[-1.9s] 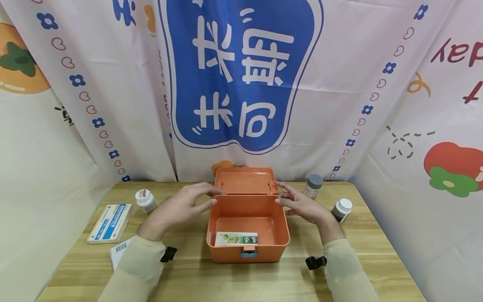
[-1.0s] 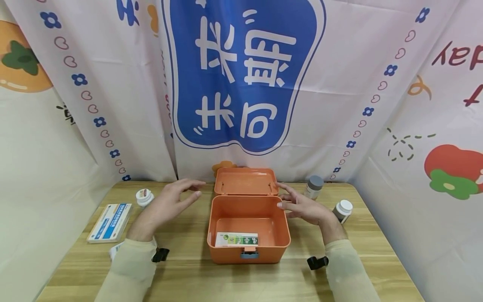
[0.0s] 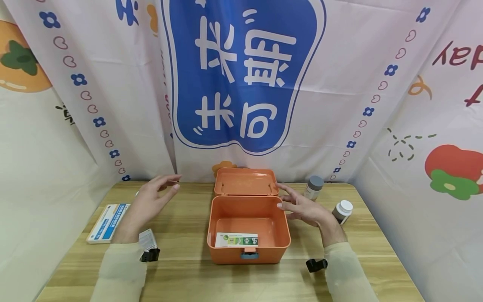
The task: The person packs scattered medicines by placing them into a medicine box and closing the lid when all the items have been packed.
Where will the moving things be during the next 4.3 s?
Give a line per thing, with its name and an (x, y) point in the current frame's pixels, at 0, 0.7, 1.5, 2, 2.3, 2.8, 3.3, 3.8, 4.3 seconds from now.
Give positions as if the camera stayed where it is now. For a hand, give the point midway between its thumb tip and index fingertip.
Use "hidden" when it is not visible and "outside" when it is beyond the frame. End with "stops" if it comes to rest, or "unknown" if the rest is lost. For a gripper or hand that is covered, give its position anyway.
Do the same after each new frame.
left hand: (174, 181) (166, 179) (156, 178) (152, 181) (152, 186) (148, 191) (145, 197) (144, 197) (147, 194)

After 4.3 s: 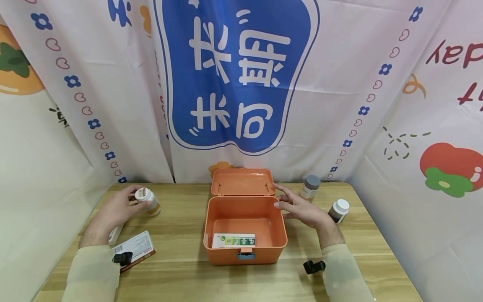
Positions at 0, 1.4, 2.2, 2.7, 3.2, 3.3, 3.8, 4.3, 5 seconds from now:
white pill bottle with red-labelled cap: (148, 200) (168, 188) (187, 185) (196, 187) (204, 189) (207, 190) (216, 196) (220, 201) (223, 207)
left hand: (143, 195) (164, 187) (183, 186) (193, 187) (202, 191) (204, 192) (213, 198) (217, 203) (220, 209)

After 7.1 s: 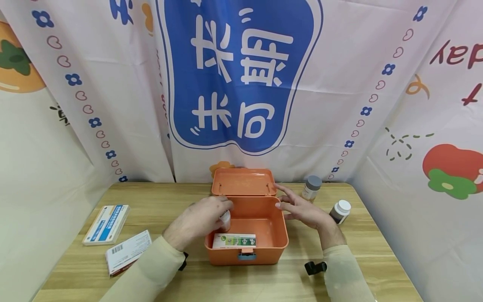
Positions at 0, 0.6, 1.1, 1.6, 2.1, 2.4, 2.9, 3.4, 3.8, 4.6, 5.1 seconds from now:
left hand: (222, 216) (220, 207) (213, 199) (201, 196) (187, 193) (182, 196) (175, 201) (166, 211) (157, 221) (145, 231) (144, 231)

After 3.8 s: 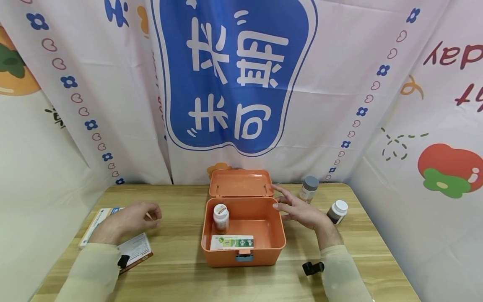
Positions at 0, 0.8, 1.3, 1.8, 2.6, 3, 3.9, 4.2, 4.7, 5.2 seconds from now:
white and red medicine carton: (133, 251) (133, 251) (130, 252) (130, 253) (150, 245) (162, 237) (165, 235) stops
left hand: (154, 223) (142, 234) (141, 234) (141, 233) (159, 226) (172, 221) (178, 217) (177, 219) (172, 226) (171, 232)

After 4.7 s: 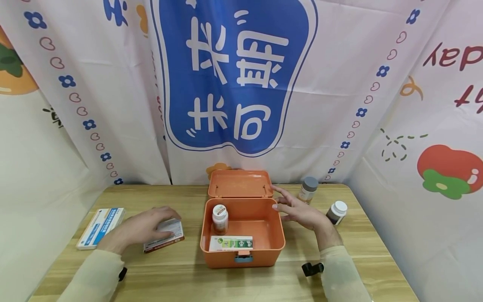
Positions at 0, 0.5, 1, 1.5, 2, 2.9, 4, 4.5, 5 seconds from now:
white and red medicine carton: (164, 236) (164, 234) (166, 232) (172, 223) (178, 215) (185, 202) (207, 204) (220, 208) (226, 213)
left hand: (171, 227) (169, 233) (171, 230) (176, 221) (181, 213) (188, 201) (209, 205) (222, 211) (228, 216)

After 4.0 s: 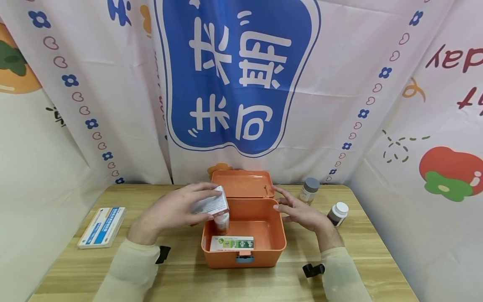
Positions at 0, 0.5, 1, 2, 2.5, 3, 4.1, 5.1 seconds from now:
white and red medicine carton: (209, 204) (221, 208) (228, 213) (234, 224) (235, 229) (236, 235) (235, 241) (234, 243)
left hand: (210, 205) (223, 211) (229, 216) (236, 228) (236, 234) (235, 240) (233, 248) (230, 252)

